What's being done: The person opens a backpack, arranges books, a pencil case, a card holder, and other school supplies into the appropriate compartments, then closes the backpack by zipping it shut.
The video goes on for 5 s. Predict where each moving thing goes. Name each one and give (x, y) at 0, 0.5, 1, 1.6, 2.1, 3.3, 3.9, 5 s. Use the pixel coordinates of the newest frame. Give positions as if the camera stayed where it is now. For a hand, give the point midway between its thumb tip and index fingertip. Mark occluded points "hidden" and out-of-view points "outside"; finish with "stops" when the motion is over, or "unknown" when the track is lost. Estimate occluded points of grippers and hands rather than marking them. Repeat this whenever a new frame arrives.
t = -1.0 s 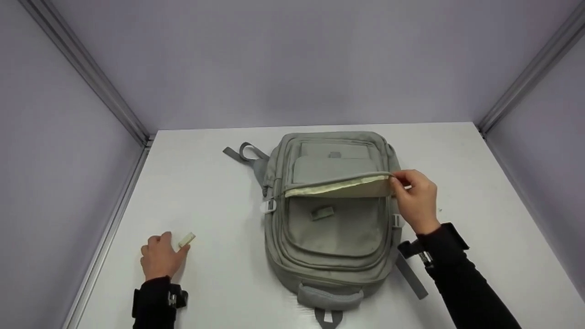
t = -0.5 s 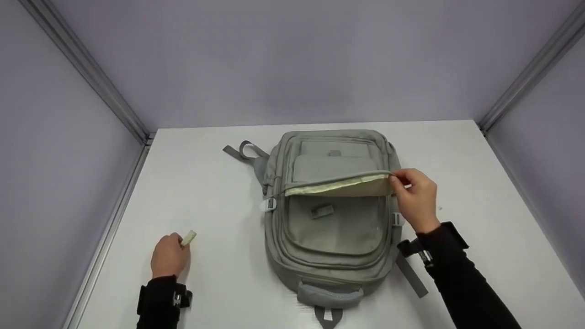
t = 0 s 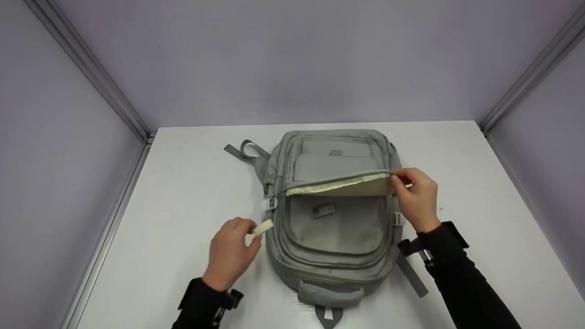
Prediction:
small cream eraser: (262, 228) (357, 220) (359, 225) (355, 226) hidden hidden hidden hidden
left hand: (259, 230) (348, 219) (351, 227) (309, 236) (267, 200) (278, 209) (296, 252) (306, 244)
right hand: (394, 174) (393, 174) (393, 176) (393, 191) (388, 230) (339, 246) (338, 246) (335, 258)

